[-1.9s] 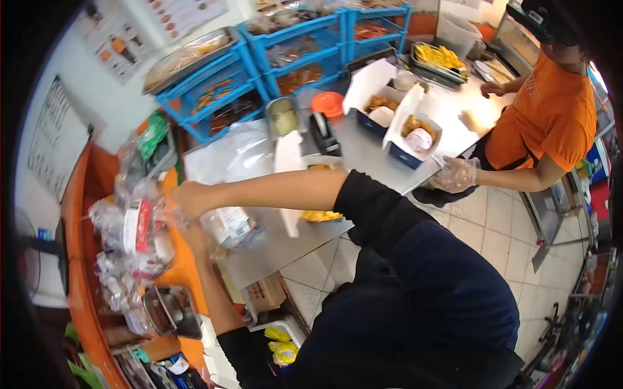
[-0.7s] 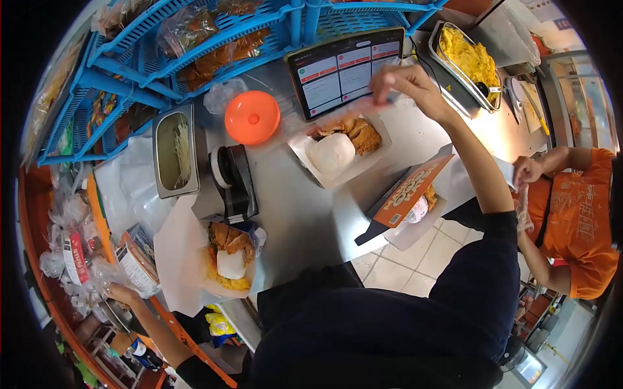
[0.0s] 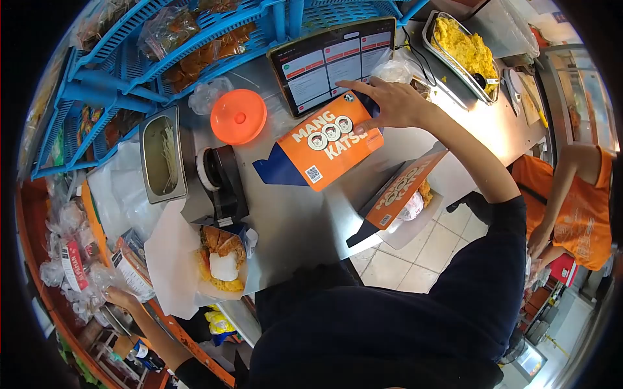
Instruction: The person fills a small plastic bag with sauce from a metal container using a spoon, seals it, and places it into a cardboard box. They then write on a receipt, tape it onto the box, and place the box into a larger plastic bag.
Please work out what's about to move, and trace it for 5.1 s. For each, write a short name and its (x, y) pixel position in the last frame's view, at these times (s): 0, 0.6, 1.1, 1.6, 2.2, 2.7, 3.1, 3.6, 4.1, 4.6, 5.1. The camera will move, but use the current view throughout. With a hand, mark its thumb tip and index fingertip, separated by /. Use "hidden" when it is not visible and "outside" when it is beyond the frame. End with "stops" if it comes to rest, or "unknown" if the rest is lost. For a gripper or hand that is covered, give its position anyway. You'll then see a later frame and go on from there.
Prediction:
orange and blue Mang Katsu meal box: (329, 144) (319, 153) hidden hidden hidden hidden hidden hidden hidden hidden hidden
bagged order with blue box and drink: (133, 266) (133, 266) (133, 266) (119, 302) hidden (82, 365) (92, 380) hidden hidden hidden hidden
small clear zip bag for sauce: (101, 281) (111, 283) (117, 317) (205, 378) (210, 388) outside outside (139, 379) (143, 370) (150, 364) (151, 365)
long dark spoon: hidden hidden hidden hidden hidden (126, 364) (126, 364) hidden hidden hidden (116, 345)
left hand: (105, 285)/(106, 281) (112, 292)/(111, 290) (127, 315)/(112, 319) (204, 378)/(203, 374) (205, 387)/(204, 386) (196, 388)/(198, 387) outside (138, 374)/(134, 379) (142, 366)/(139, 370) (147, 361)/(150, 364) (150, 363)/(150, 365)
right hand: (356, 135)/(342, 86) (364, 93)/(346, 56) (130, 322)/(98, 314) (84, 339)/(82, 334) unknown

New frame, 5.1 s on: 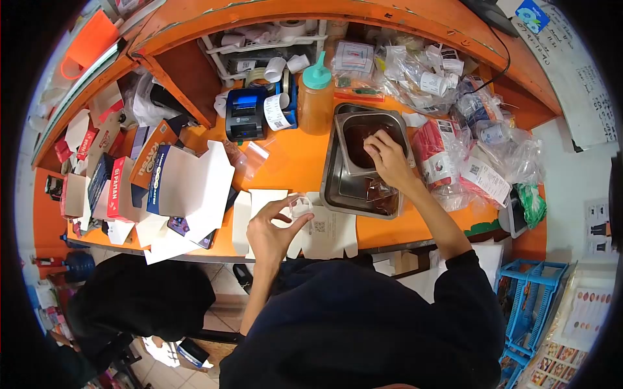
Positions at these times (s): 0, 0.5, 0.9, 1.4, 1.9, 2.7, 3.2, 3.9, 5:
small clear zip bag for sauce: (299, 207) (305, 198) (311, 191) (330, 163) (377, 137) (374, 131) (370, 129) (369, 134) (384, 169)
long dark spoon: (376, 156) (381, 159) (390, 168) (392, 165) (444, 100) (439, 121) (415, 141) (432, 122) hidden
left hand: (312, 218)/(296, 198) (316, 211)/(296, 192) (321, 205)/(302, 184) (336, 171)/(325, 148) (382, 139)/(371, 123) (382, 133)/(367, 116) (380, 134)/(366, 115) (375, 138)/(364, 120) (380, 160)/(380, 151)
right hand: (366, 149)/(368, 145) (386, 152)/(378, 160) (427, 173)/(412, 172) (430, 183)/(418, 180) (491, 127)/(480, 121) (484, 131)/(469, 128) (441, 170)/(437, 159) (480, 130)/(465, 129) (398, 165)/(401, 160)

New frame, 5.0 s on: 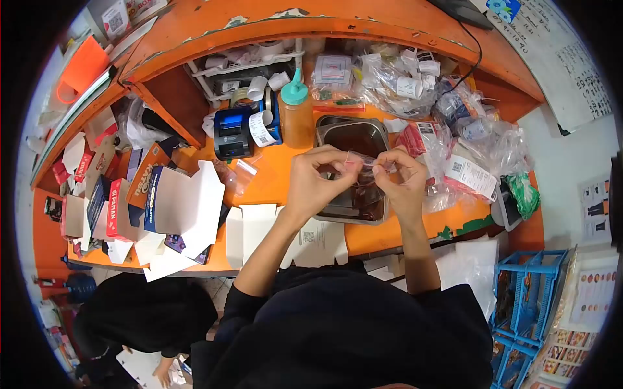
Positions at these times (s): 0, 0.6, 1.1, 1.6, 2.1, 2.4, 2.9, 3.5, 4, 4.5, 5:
small clear zip bag for sauce: (361, 175) (381, 200) (362, 198) (366, 204) stops
small empty clear zip bag: hidden hidden hidden (245, 169) (274, 205) (285, 204) (291, 207) (286, 223) stops
left hand: (354, 167)/(354, 158) (299, 187)/(306, 200) (276, 228)/(279, 213) (264, 174)/(264, 169) (274, 201)/(263, 197) (271, 208)/(249, 208) (288, 217)/(288, 211) (287, 224)/(282, 235) (289, 218)/(283, 228) (289, 225)/(283, 234) (288, 223)/(282, 231)
right hand: (373, 169)/(375, 165) (388, 192)/(392, 194) (377, 193)/(380, 188) (379, 199)/(384, 190) (286, 214)/(286, 207) (293, 217)/(292, 211) (294, 220)/(296, 216) (287, 237)/(282, 226) (279, 244)/(274, 237) (286, 234)/(279, 227) (289, 237)/(283, 226)

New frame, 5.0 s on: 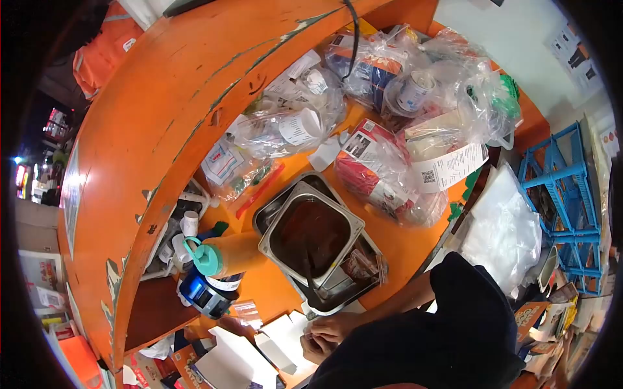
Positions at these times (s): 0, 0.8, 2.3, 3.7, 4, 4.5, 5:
small empty clear zip bag: (310, 331) (311, 328) (324, 327) stops
bagged pale box with long receipt: (444, 153) (444, 153) (488, 218) (464, 206) stops
bagged plastic drink cup: (411, 95) (411, 95) (411, 95) (473, 151) (503, 162) (489, 149) (488, 160)
right hand: (322, 339)/(311, 334) (320, 339)/(311, 335) (544, 159)/(557, 161) (504, 160)/(499, 139) (523, 181)/(526, 164) (482, 159)/(487, 132) (414, 117)/(415, 106)

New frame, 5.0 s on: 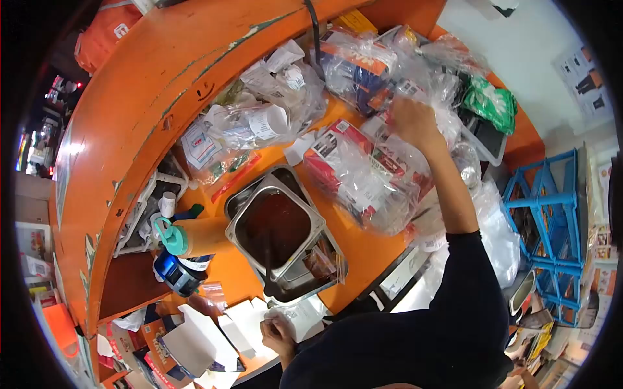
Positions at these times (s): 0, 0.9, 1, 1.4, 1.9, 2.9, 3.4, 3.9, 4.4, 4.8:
small empty clear zip bag: (280, 317) (282, 321) (281, 321) (281, 320) (282, 320) (279, 321) (281, 321) (288, 319) (280, 337) (392, 383)
bagged orange and blue box: (356, 70) (351, 72) (351, 72) (345, 75) (363, 75) (361, 75) (359, 68) stops
left hand: (275, 321)/(274, 320) (273, 319)/(273, 321) (272, 319)/(273, 322) (273, 319)/(273, 321) (273, 319)/(273, 319) (273, 319)/(272, 318) (274, 319)/(270, 316) (272, 324)/(280, 324) (252, 328)/(255, 321) (208, 318)/(198, 307)
right hand: (392, 121)/(395, 110) (348, 104)/(336, 78) (348, 104)/(336, 78) (319, 81)/(340, 62) (384, 83)/(396, 90) (365, 68)/(383, 76) (391, 155)/(387, 153) (404, 194)/(404, 183) (303, 365)/(298, 366) outside

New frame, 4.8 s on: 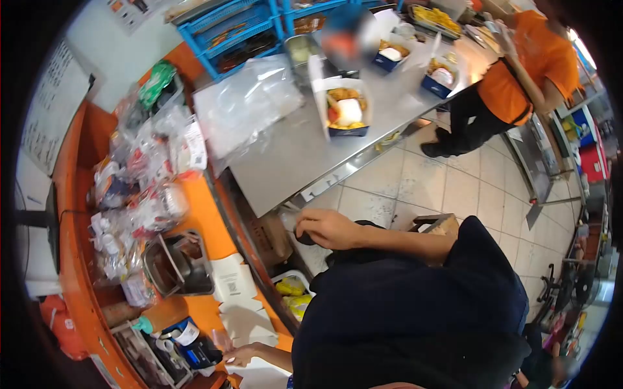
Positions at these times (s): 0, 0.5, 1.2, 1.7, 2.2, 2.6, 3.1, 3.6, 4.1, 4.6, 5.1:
printed paper receipt: hidden (371, 95) (371, 95) (382, 55) (406, 14) (401, 11) (398, 41) (421, 53) (403, 58) (375, 94) (340, 139)
left hand: (228, 353)/(224, 357) (308, 196)/(283, 191) (314, 136)/(308, 136) (384, 95)/(364, 95) outside outside (365, 8)/(363, 1) (397, 26)/(396, 21) (391, 47)/(392, 46) (316, 174)/(314, 170) (326, 132)/(316, 125)
right hand: (312, 235)/(304, 234) (435, 102)/(437, 90) (432, 77)/(433, 66) (391, 64)/(396, 67) (424, 56)/(430, 57) (420, 50)/(424, 53) (456, 38)/(452, 35) (498, 43)/(498, 41) (431, 53)/(425, 47) (377, 142)/(377, 145) (374, 132)/(377, 140)

